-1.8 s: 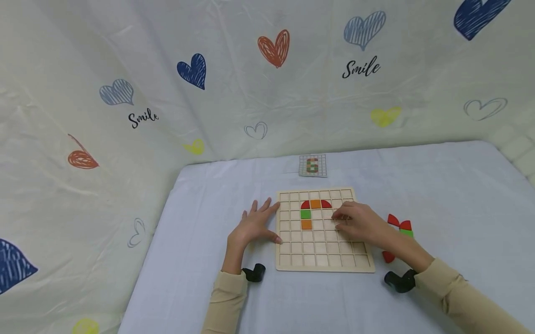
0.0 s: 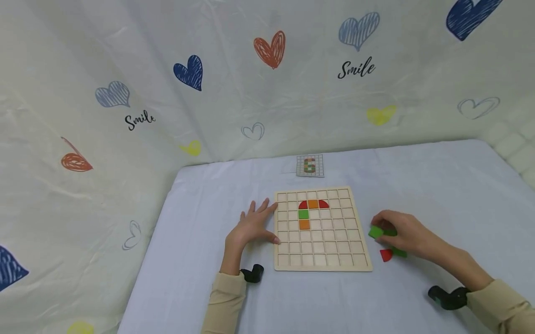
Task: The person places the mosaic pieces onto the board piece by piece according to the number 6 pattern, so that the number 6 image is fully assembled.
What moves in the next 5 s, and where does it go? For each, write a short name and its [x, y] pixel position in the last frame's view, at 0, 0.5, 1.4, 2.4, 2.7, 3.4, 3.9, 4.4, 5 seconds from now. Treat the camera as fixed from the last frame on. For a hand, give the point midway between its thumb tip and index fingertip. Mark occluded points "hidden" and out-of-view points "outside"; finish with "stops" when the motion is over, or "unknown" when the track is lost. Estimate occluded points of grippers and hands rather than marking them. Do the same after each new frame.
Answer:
green square tile: [376, 232] [374, 230] [360, 222] [333, 221] [325, 222] [317, 223] stops
right hand: [382, 236] [380, 231] [369, 224] [343, 221] [335, 222] [326, 225] [324, 226] [334, 223] [373, 222]

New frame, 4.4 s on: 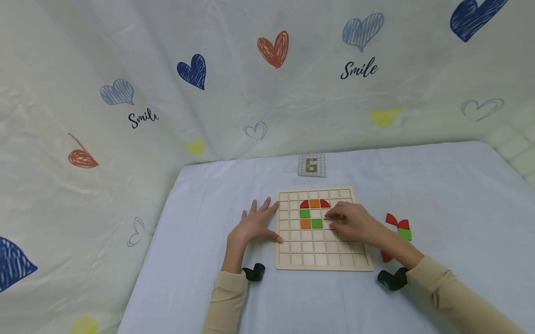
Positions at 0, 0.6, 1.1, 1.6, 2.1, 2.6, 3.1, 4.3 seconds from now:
red quarter-circle tile: [391, 219] [391, 219] [391, 219] [391, 218] [387, 218] [378, 218] [359, 217] [329, 224]
right hand: [336, 223] [374, 223] [394, 219] [396, 223] [391, 221] [384, 218] [366, 216] [334, 221]

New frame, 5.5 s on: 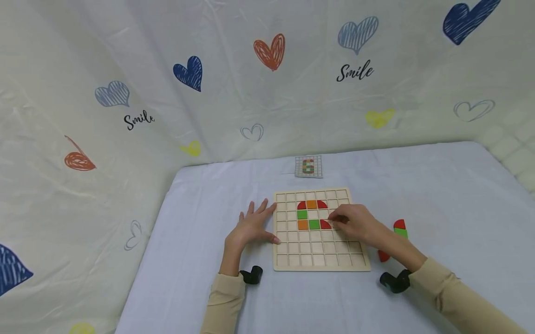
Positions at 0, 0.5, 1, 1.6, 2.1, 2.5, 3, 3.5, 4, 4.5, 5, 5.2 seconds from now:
green square tile: [384, 244] [384, 244] [384, 244] [384, 244] [385, 242] [386, 243] [386, 242] [379, 238] [365, 231] [350, 230] [340, 232] [336, 232]
right hand: [338, 223] [351, 225] [375, 226] [388, 241] [390, 245] [392, 246] [390, 244] [384, 240] [375, 233] [359, 234] [348, 234] [344, 236]

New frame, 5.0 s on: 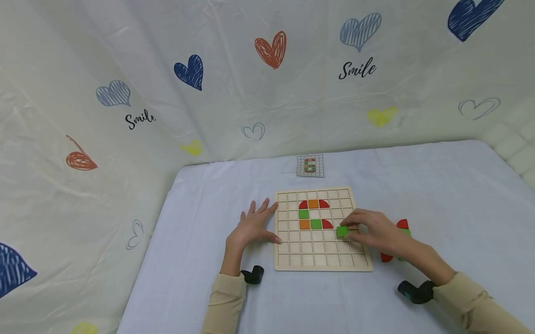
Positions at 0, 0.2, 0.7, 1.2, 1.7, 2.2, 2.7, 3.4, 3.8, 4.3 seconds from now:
green square tile: [342, 232] [337, 232] [329, 234] stops
red quarter-circle tile: [386, 257] [386, 257] [386, 257] [386, 257] [386, 257] [386, 257] [386, 257] [387, 254] [385, 252] [380, 246]
right hand: [350, 234] [346, 235] [337, 236] [337, 238] [345, 237] [365, 240] [383, 244] [390, 261] [389, 256] [383, 251]

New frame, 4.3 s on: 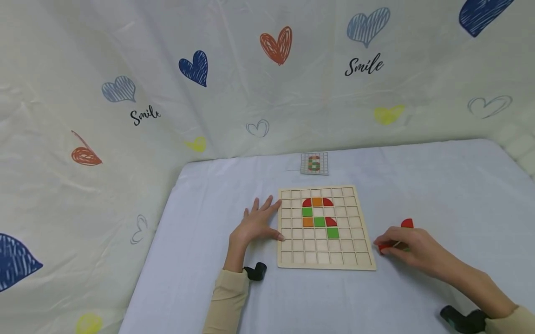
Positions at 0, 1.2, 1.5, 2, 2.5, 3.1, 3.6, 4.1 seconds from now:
red quarter-circle tile: [385, 246] [342, 243] [338, 245] [337, 245] stops
right hand: [387, 250] [347, 245] [341, 244] [342, 246] [340, 246] [356, 242] [382, 233] [404, 226]

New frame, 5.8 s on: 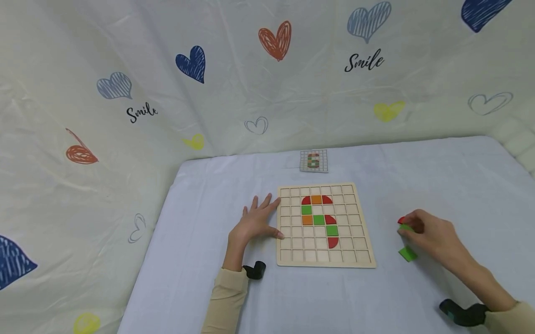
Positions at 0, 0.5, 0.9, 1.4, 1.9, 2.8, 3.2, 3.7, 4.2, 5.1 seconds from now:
green square tile: [406, 229] [387, 229] [373, 228] [356, 231] [341, 235] [323, 241] stops
right hand: [411, 230] [395, 228] [385, 229] [366, 233] [349, 239] [331, 245] [330, 246] [338, 244] [364, 245] [405, 224]

